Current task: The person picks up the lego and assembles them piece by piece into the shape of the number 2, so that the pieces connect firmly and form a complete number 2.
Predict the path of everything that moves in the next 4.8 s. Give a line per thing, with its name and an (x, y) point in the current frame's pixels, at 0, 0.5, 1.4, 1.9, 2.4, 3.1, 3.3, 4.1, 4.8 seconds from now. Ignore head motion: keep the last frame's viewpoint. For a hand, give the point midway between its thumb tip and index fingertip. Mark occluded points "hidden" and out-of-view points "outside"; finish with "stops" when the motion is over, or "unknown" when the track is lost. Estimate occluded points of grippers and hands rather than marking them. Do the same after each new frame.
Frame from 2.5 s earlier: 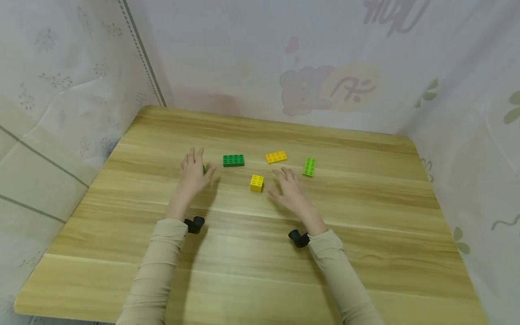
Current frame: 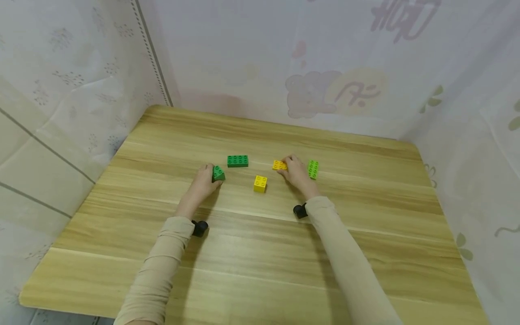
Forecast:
small square green brick: (218, 173) (217, 173) (245, 163) (258, 160) (270, 160) (276, 162) stops
left hand: (210, 175) (211, 175) (239, 165) (254, 162) (265, 161) (270, 164) (271, 165) stops

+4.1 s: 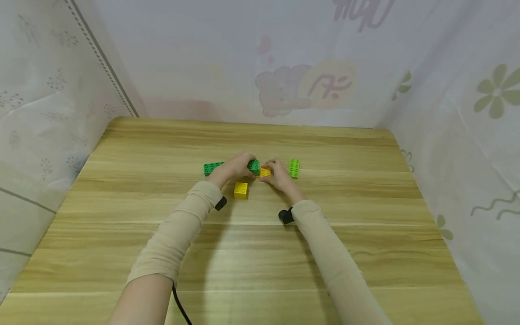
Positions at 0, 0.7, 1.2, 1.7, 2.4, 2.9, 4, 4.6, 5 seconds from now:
flat lime green brick: (294, 168) (294, 168) (294, 168) (294, 168) (290, 164) (285, 160) (280, 153) (274, 154) (270, 156)
right hand: (254, 173) (253, 172) (254, 173) (262, 169) (286, 167) (279, 162) (275, 155) (267, 156) (264, 159)

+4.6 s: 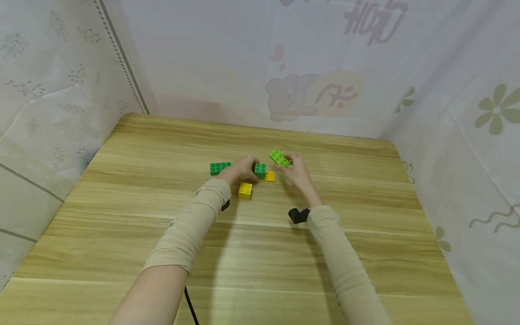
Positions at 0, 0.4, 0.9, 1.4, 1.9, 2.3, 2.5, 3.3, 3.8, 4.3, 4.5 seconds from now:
flat lime green brick: (280, 159) (276, 161) (270, 165) stops
right hand: (273, 160) (270, 163) (264, 166) stops

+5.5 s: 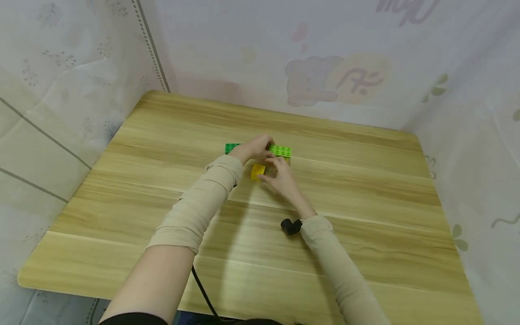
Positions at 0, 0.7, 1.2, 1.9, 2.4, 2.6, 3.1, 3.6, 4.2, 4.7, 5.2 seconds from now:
small square yellow brick: (258, 172) (268, 173) (291, 162) (299, 148) (300, 137) (297, 135) (290, 143) stops
right hand: (255, 169) (259, 172) (282, 161) (290, 146) (291, 136) (289, 134) (281, 141) (280, 142) (280, 145) stops

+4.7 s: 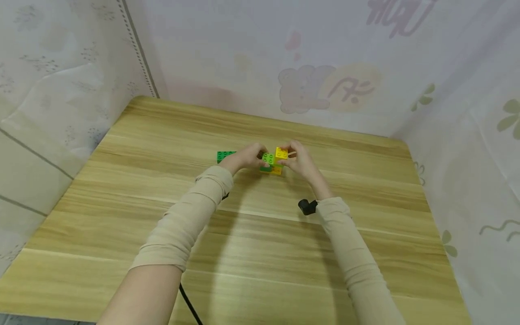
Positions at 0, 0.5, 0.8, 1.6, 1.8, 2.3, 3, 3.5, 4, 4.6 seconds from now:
left hand: (262, 161) (262, 161) (263, 162) (262, 161) (262, 161) (264, 160) (259, 160) (253, 157) (241, 155) (225, 155)

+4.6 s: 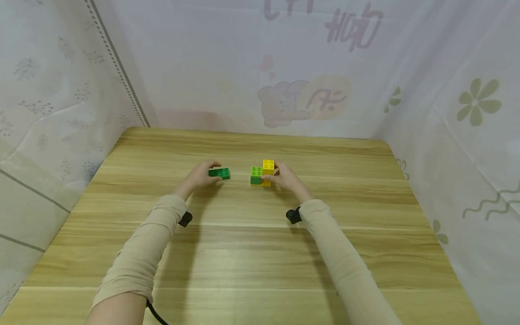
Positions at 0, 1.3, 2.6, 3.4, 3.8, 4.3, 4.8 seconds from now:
long dark green brick: (219, 173) (225, 170) (262, 155) (266, 160) stops
left hand: (213, 171) (214, 171) (250, 156) (255, 161) stops

